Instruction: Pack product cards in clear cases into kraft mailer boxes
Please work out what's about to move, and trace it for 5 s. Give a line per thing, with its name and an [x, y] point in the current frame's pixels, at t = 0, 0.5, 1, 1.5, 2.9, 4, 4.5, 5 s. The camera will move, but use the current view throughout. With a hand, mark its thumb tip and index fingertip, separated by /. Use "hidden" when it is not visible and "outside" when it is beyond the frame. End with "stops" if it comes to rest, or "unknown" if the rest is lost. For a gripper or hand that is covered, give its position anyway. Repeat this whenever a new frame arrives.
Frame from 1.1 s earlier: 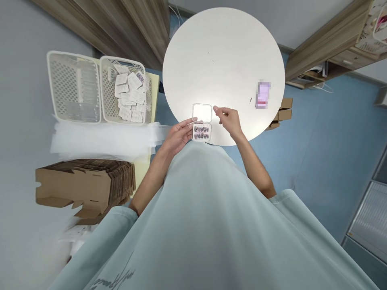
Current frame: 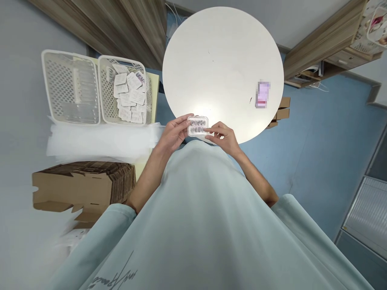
clear plastic hinged case: [198, 126] [199, 127] [199, 124] [191, 120] stops
white card of press-on nails: [198, 126] [199, 128] [199, 125] [191, 120] stops
white foam wrapping sheet: hidden hidden hidden hidden [91, 140] [83, 142] [78, 142] [47, 148]
left hand: [193, 119]/[194, 115] [195, 121]/[195, 115] [195, 129]/[192, 124] [188, 124]/[184, 121] [163, 137]/[165, 133] [133, 148]/[139, 143] [130, 147]/[136, 147] [114, 149]/[117, 145]
right hand: [203, 136]/[202, 131] [202, 132]/[206, 138] [201, 128]/[206, 135] [191, 124]/[196, 131] [184, 130]/[183, 130] [145, 149]/[145, 147] [142, 144]/[143, 144] [113, 125]/[128, 129]

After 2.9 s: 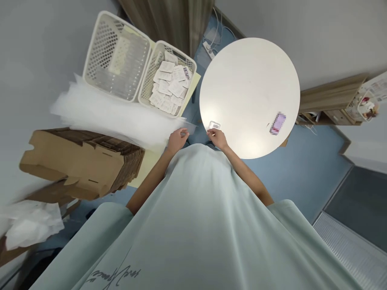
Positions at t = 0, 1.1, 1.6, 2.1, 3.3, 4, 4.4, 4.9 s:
clear plastic hinged case: [215, 126] [214, 127] [214, 127] [214, 127] [214, 127] [214, 127] [215, 127] [224, 133]
white card of press-on nails: [215, 126] [214, 127] [214, 127] [214, 127] [214, 127] [214, 127] [215, 127] [224, 133]
white foam wrapping sheet: [121, 115] [109, 114] [107, 113] [95, 115] [240, 109] [241, 120] stops
left hand: [188, 134]/[188, 130] [151, 134]/[157, 130] [151, 133]/[155, 134] [147, 133]/[150, 130] [230, 129]/[233, 129] [224, 145]/[228, 138] [217, 129]/[214, 124] [219, 138]/[223, 128]
right hand: [208, 133]/[206, 133] [170, 140]/[169, 139] [169, 136]/[168, 135] [161, 112]/[167, 119] [248, 131]/[246, 135] [242, 140]/[243, 143] [243, 142]/[244, 143] [243, 145]/[242, 146]

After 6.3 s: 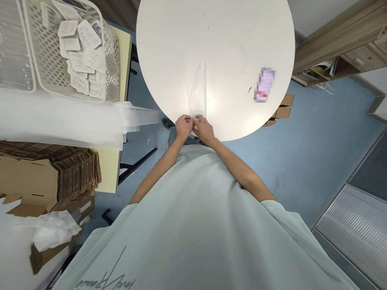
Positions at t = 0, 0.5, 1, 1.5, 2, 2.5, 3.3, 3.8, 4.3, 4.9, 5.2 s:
white foam wrapping sheet: [197, 97] [198, 96] [197, 97] [198, 96] [196, 99] [193, 100] [193, 96] [196, 100] [195, 104] [196, 98] [197, 105]
left hand: [192, 118]/[192, 119] [190, 120]/[191, 118] [189, 119]/[189, 118] [204, 134]/[202, 117] [196, 129]/[202, 117] [193, 118]/[193, 115] [191, 107]/[185, 101] [198, 116]/[197, 107] [192, 115]/[191, 114] [196, 105]/[197, 99] [197, 117]/[199, 107]
right hand: [191, 126]/[191, 126] [205, 120]/[207, 118] [202, 119]/[203, 121] [202, 119]/[204, 120] [211, 117]/[205, 112] [203, 116]/[201, 113] [196, 105]/[192, 104] [201, 120]/[195, 111] [202, 113]/[201, 111] [199, 103]/[195, 101] [200, 117]/[196, 108]

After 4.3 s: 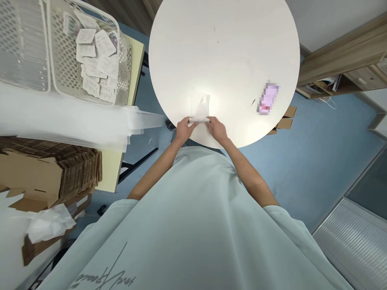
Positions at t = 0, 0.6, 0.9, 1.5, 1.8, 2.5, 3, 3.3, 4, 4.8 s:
white foam wrapping sheet: [200, 112] [201, 106] [202, 113] [201, 118] [201, 115] [197, 114] [187, 108] [173, 97] stops
kraft cardboard mailer box: [28, 177] [28, 177] [28, 177] [28, 177] [28, 177] [28, 177] [28, 177] [28, 177] [28, 177] [41, 162]
left hand: [196, 122]/[195, 121] [201, 113]/[202, 107] [200, 124]/[203, 115] [195, 127]/[202, 121] [199, 118]/[199, 113] [194, 115]/[190, 110] [183, 116]/[183, 111] [167, 104]/[170, 101] [149, 137]/[149, 131] [71, 179]/[63, 176]
right hand: [206, 121]/[205, 119] [203, 112]/[200, 109] [204, 124]/[200, 115] [203, 127]/[202, 123] [205, 117]/[204, 112] [202, 119]/[205, 120] [189, 115]/[193, 119] [175, 104]/[179, 107] [185, 120]/[186, 122] [122, 153]/[127, 153]

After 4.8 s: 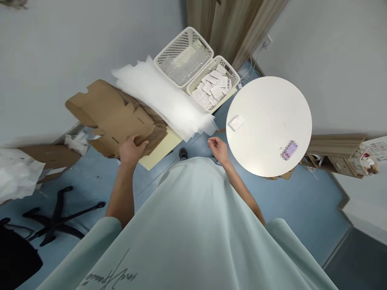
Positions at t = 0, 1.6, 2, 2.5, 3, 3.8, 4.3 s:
kraft cardboard mailer box: [113, 119] [121, 108] [192, 98] [253, 136] [250, 141] stops
left hand: [146, 142]/[140, 137] [88, 133]/[103, 119] [181, 137]/[197, 131] [250, 153]/[258, 155] [244, 155]/[249, 157] [234, 151]/[239, 149] [238, 147]/[238, 148]
right hand: [209, 140]/[208, 142] [145, 135]/[147, 137] [230, 128]/[230, 135] [279, 159]/[275, 163] [265, 161]/[262, 164] [256, 147]/[264, 140] [244, 158]/[260, 145]

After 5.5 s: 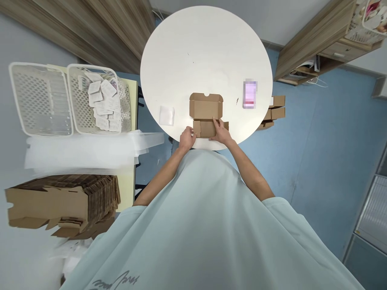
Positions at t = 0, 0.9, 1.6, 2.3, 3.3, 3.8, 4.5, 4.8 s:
left hand: [195, 134]/[194, 131] [194, 133]/[191, 127] [193, 135]/[191, 127] [195, 128]/[195, 119] [198, 126]/[194, 124] unknown
right hand: [207, 141]/[212, 116] [207, 140]/[211, 116] [227, 132]/[229, 131] [225, 131]/[225, 132] [216, 131]/[218, 132] [218, 132]/[217, 133] [215, 131]/[218, 134] [210, 131]/[216, 132]

